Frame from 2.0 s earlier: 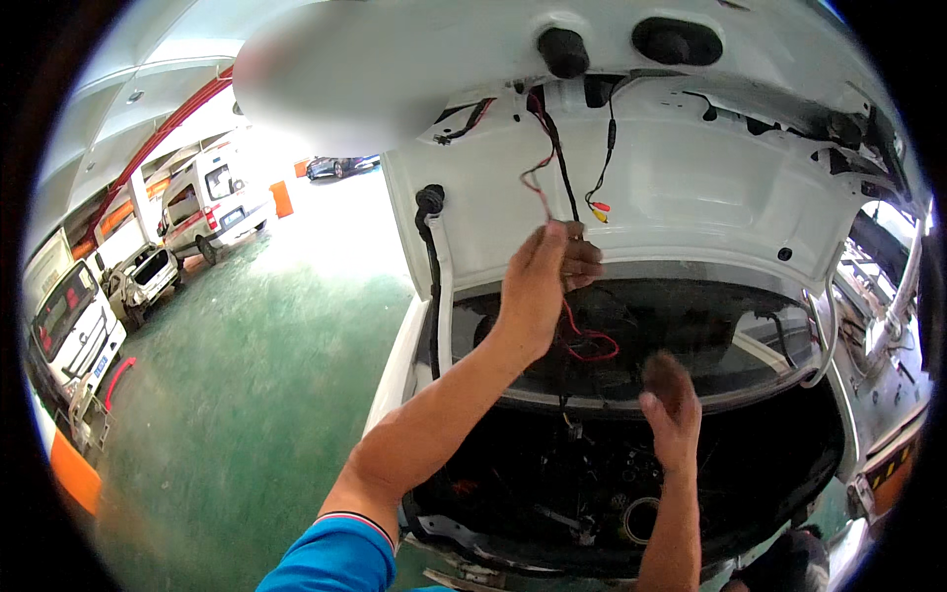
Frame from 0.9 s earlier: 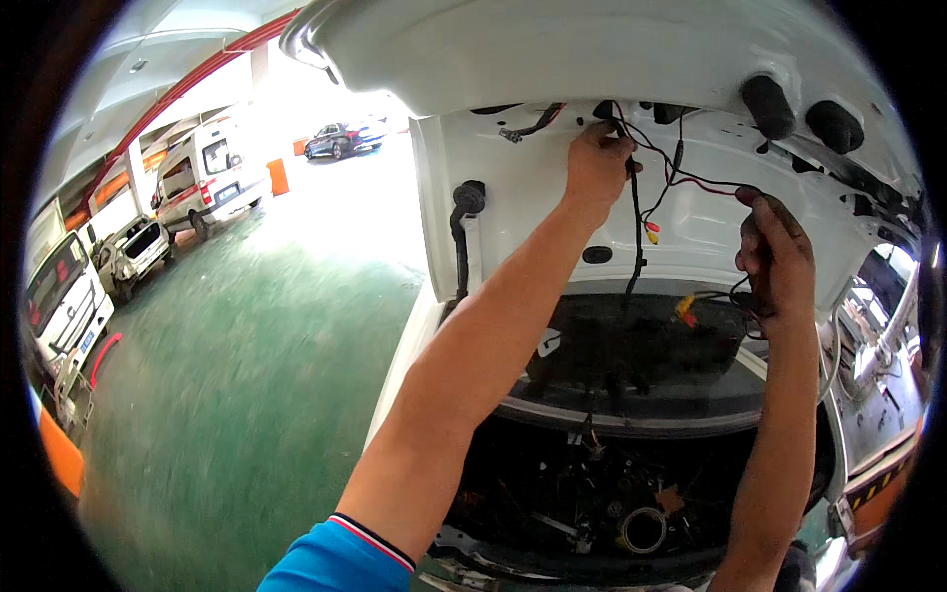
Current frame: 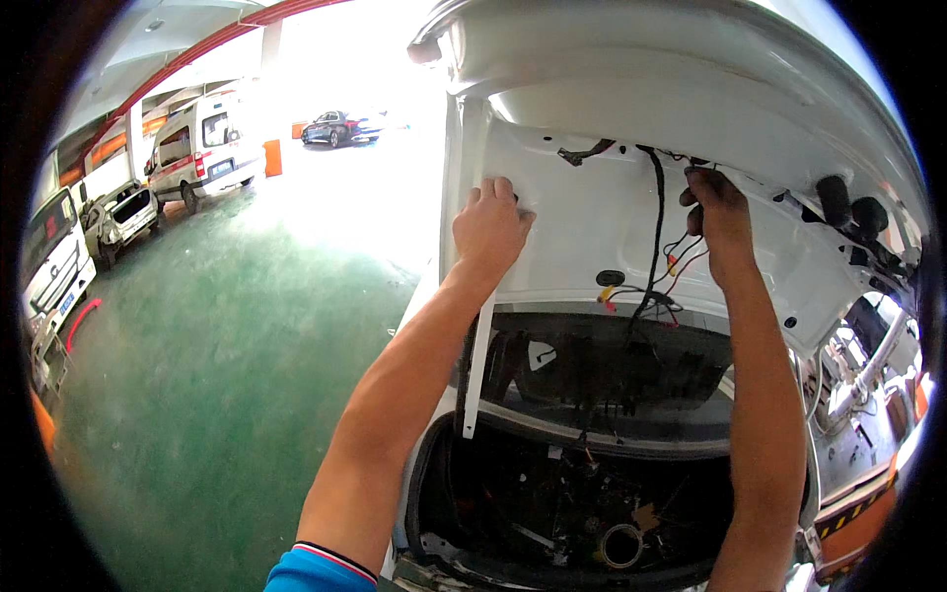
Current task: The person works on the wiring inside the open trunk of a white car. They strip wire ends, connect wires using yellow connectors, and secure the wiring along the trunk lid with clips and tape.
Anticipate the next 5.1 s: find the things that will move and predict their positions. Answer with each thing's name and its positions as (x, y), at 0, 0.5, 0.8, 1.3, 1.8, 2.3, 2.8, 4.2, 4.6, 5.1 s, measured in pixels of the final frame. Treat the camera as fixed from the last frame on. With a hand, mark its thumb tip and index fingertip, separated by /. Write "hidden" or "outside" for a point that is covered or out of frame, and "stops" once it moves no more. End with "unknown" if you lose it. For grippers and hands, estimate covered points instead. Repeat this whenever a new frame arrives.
red and black cable with yellow and red plugs: (684, 259) (708, 271) (701, 263) (696, 286) (703, 283) (694, 289) (709, 279) (641, 325) stops
black taped wire harness with connector: (587, 152) (587, 152) (587, 152) (589, 144) (581, 153) (589, 164) (602, 158) (591, 164) (601, 171) (596, 171)
left hand: (529, 217)/(505, 197) (518, 209)/(497, 203) (519, 207)/(501, 201) (577, 147)/(573, 138) (544, 144)/(563, 152) (553, 160)/(568, 170) (585, 170)/(593, 168) (582, 157)/(595, 167) (589, 190)/(594, 181) (567, 189)/(571, 186)
right hand: (696, 173)/(686, 180) (673, 185)/(679, 184) (677, 187)/(693, 161) (666, 158)/(672, 143) (684, 141)/(685, 141) (683, 160)/(683, 156) (705, 183)/(695, 183) (643, 194)/(640, 191) (614, 155)/(609, 165) (644, 213)/(636, 217)

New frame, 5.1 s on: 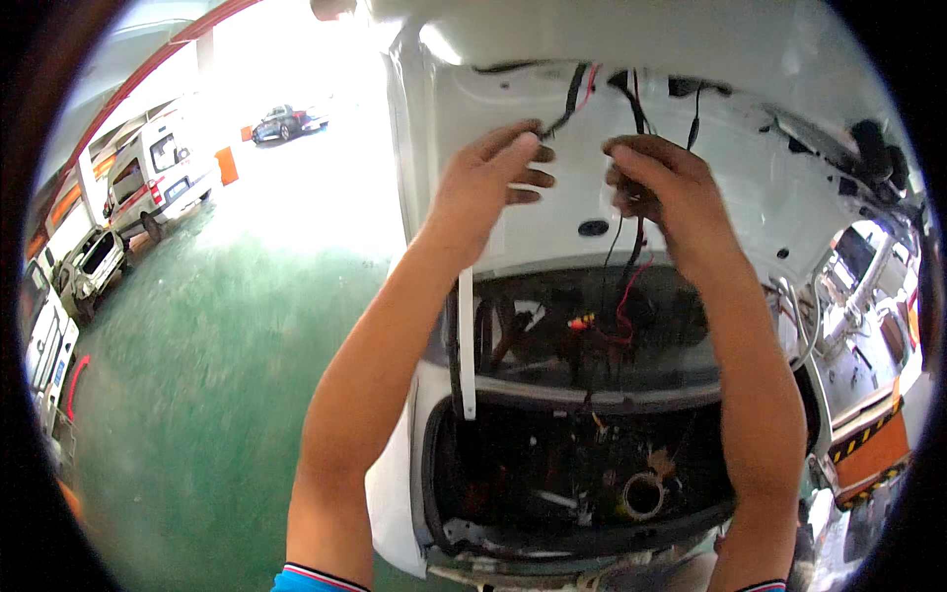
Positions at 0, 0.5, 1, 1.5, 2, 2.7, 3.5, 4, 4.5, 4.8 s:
black taped wire harness with connector: (562, 115) hidden hidden hidden (564, 92) (550, 115) (563, 136) (555, 133) stops
left hand: (531, 140)/(535, 136) (424, 436)/(421, 409) (414, 458)/(406, 436) (410, 458)/(401, 436) (431, 357)/(426, 321) (531, 114)/(539, 112) (552, 154)/(562, 136) (545, 158)/(551, 129) (536, 139)/(541, 129) (543, 138)/(544, 138)
right hand: (627, 157)/(616, 161) (725, 491)/(723, 484) outside outside (452, 508)/(449, 505) (411, 492)/(413, 485) (579, 143)/(581, 138) (571, 139)/(565, 139) stops

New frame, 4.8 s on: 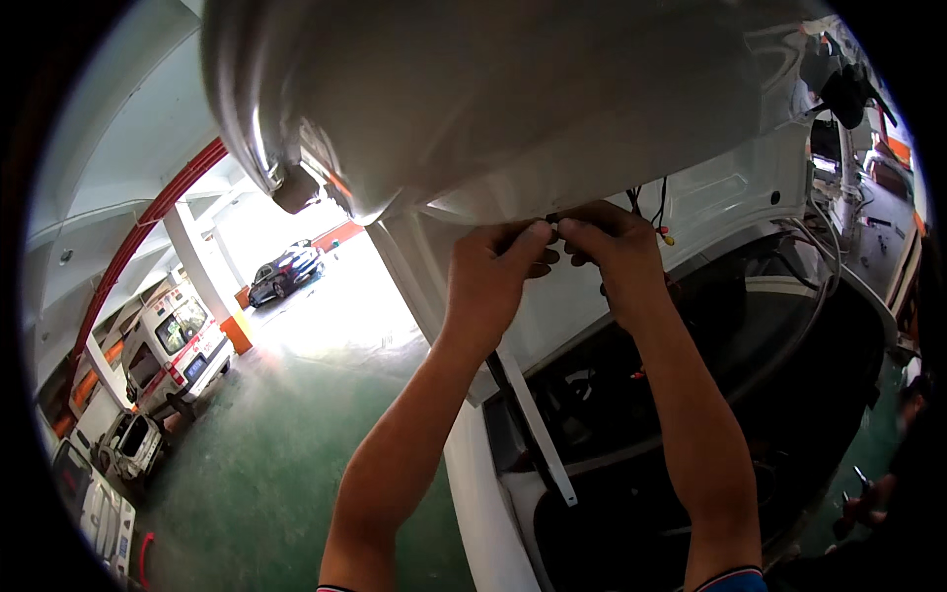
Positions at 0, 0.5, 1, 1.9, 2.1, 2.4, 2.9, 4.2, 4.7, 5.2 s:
left hand: (544, 229)/(542, 226) (540, 230)/(531, 222) (533, 215)/(555, 222) (546, 218)/(535, 214) (534, 214)/(543, 212) (536, 215)/(551, 216) (547, 238)/(535, 222) (555, 227)/(556, 213) (542, 224)/(535, 220) (557, 180)/(543, 185)
right hand: (568, 222)/(559, 218) (564, 198)/(556, 202) (555, 182)/(543, 186) (568, 199)/(555, 186) (568, 204)/(551, 191) (569, 206)/(552, 198) (561, 197)/(552, 200) (576, 186)/(557, 190) (563, 219)/(549, 213) (559, 233)/(558, 227)

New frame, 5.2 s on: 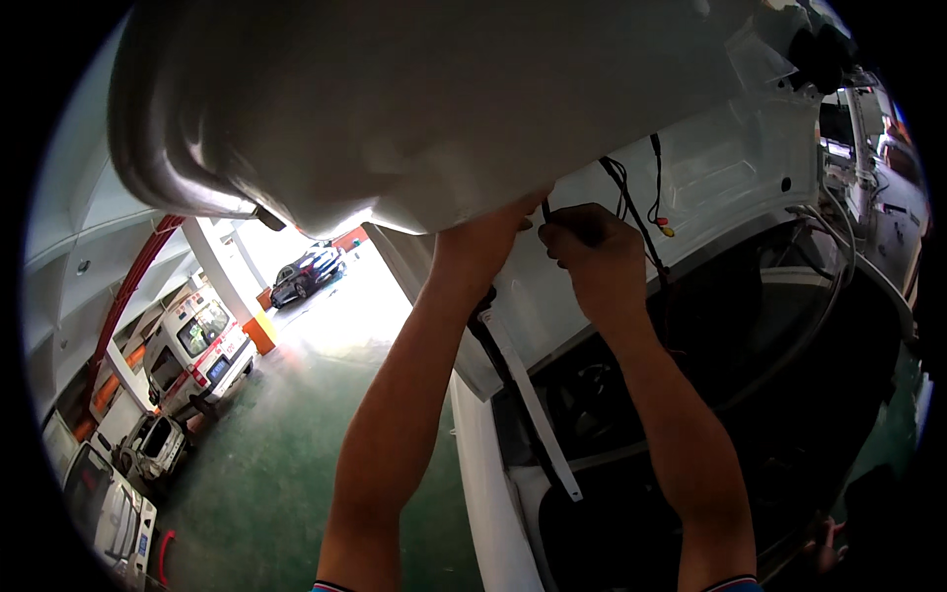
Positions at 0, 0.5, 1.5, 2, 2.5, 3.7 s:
black taped wire harness with connector: (546, 212) (553, 207) (542, 212) (543, 228) (550, 222) (560, 228)
left hand: (543, 178)/(534, 183) (529, 174)/(536, 177) (529, 178)/(529, 170) (540, 201)/(532, 192) (542, 219)/(543, 211) (539, 207)/(541, 202)
right hand: (550, 230)/(551, 224) (579, 208)/(553, 215) (555, 223)/(546, 214) (557, 232)/(551, 216) (552, 248)/(556, 219) (576, 243)/(567, 214)

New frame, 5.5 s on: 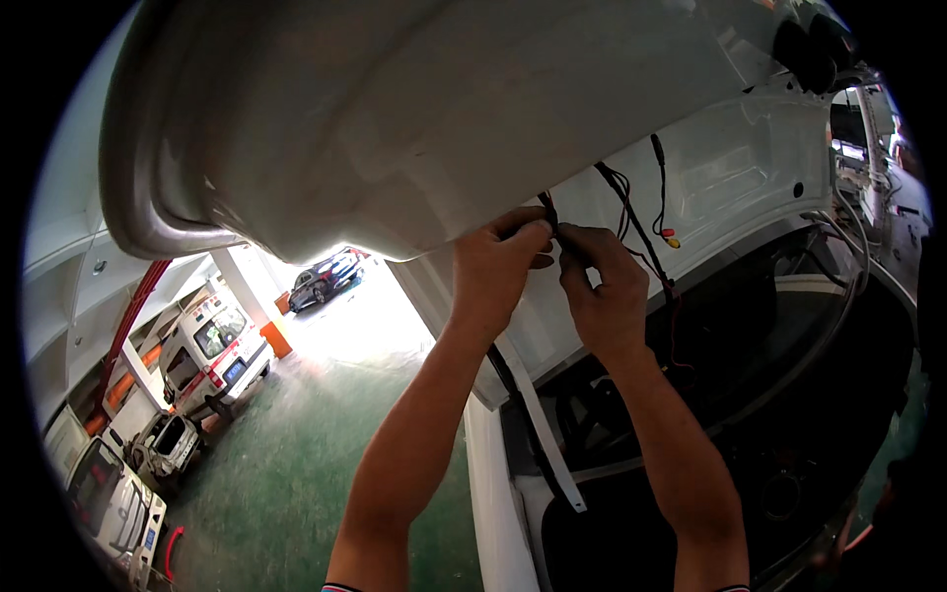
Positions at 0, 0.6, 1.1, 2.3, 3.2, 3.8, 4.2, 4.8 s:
right hand: (573, 257)/(568, 228) (570, 263)/(565, 230) (575, 256)/(571, 226) (578, 256)/(576, 226) (569, 238)/(567, 229) (570, 237)/(569, 224) (558, 237)/(551, 233) (559, 234)/(553, 233)

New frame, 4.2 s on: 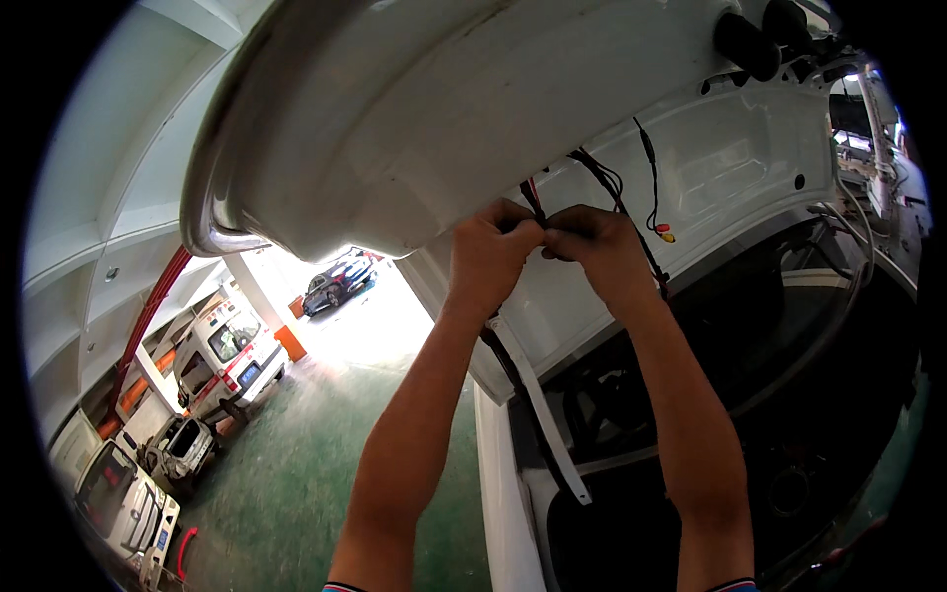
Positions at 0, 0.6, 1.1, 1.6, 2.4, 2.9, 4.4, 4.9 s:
black taped wire harness with connector: (539, 212) (541, 209) (538, 211) (544, 227) (546, 229) (544, 237) (576, 215) (570, 221)
left hand: (531, 226)/(532, 228) (539, 222)/(535, 219) (533, 221)/(530, 226) (529, 224)/(537, 230) (528, 235)/(533, 240) (532, 251)/(535, 263) (466, 482)/(465, 479) (530, 275)/(525, 265)
right hand: (552, 235)/(546, 232) (552, 233)/(548, 232) (549, 234)/(544, 235) (560, 229)/(547, 237) (560, 232)/(550, 239) (559, 240)/(556, 231) (590, 232)/(573, 224) (577, 247)/(592, 230)

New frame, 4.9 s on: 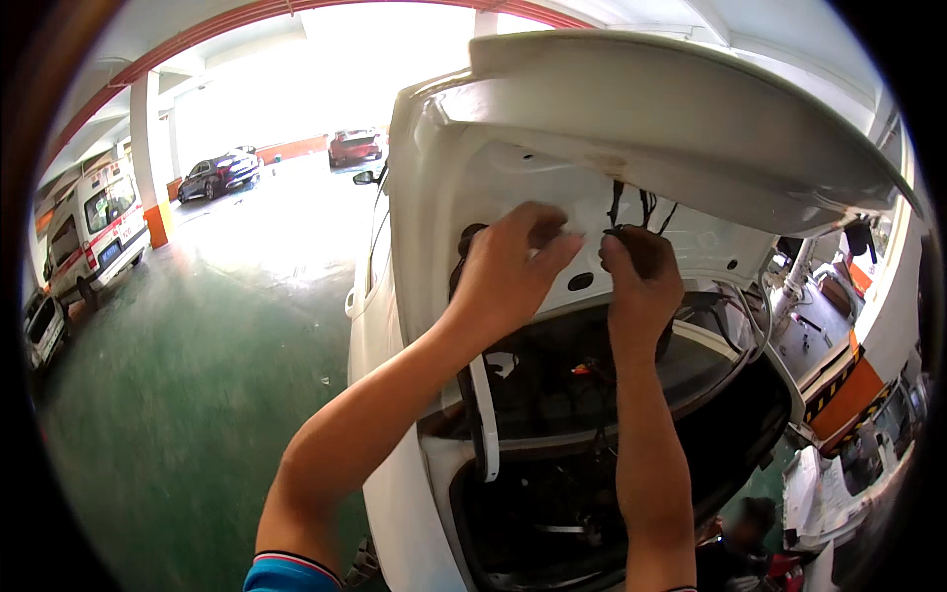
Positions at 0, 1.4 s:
black taped wire harness with connector: (614, 215) (560, 209)
left hand: (569, 246)/(549, 232) (555, 190)/(559, 218)
right hand: (614, 240)/(626, 231) (577, 207)/(565, 197)

